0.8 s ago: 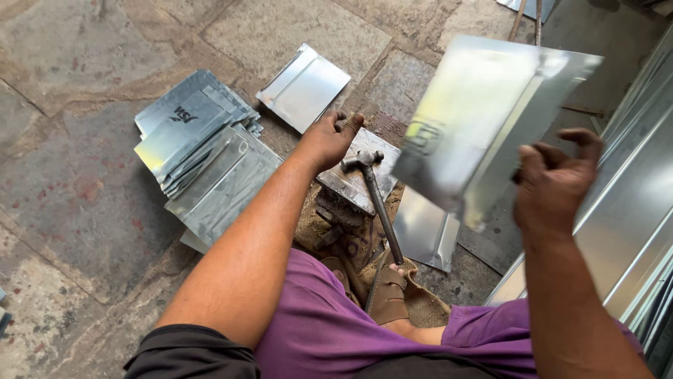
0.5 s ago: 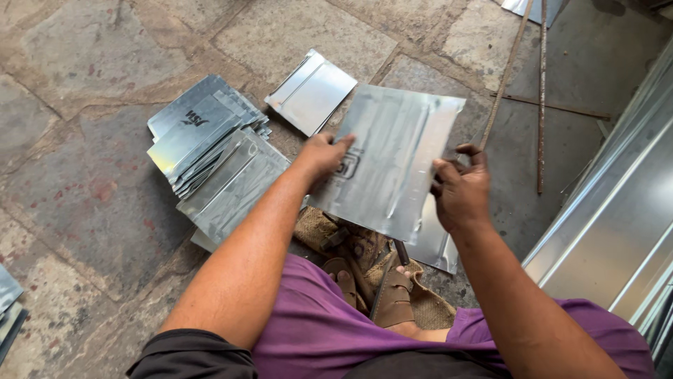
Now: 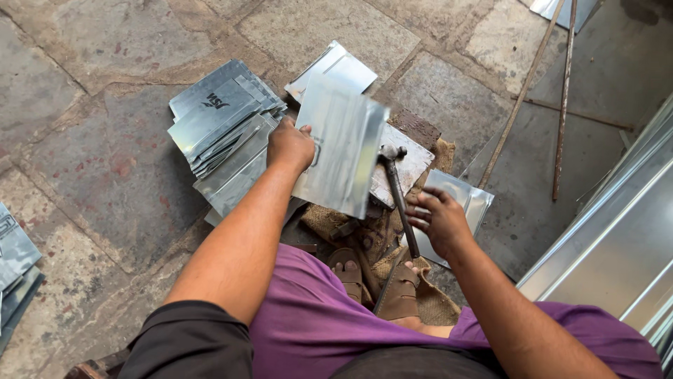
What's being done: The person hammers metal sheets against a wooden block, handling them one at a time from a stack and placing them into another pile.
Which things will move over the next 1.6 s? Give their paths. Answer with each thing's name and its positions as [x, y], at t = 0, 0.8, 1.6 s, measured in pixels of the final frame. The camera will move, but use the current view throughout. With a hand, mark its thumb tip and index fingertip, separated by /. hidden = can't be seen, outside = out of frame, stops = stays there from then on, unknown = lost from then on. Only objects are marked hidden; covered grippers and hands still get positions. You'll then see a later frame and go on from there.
metal sheet with ISI logo: [339, 147] [354, 168] [368, 187]
ball-peen hammer: [397, 197] [435, 224] [443, 261]
left hand: [307, 129]/[296, 128] [328, 175]/[314, 169] [304, 197]/[292, 162]
right hand: [423, 196]/[422, 190] [432, 245]/[434, 251] [434, 272]/[439, 280]

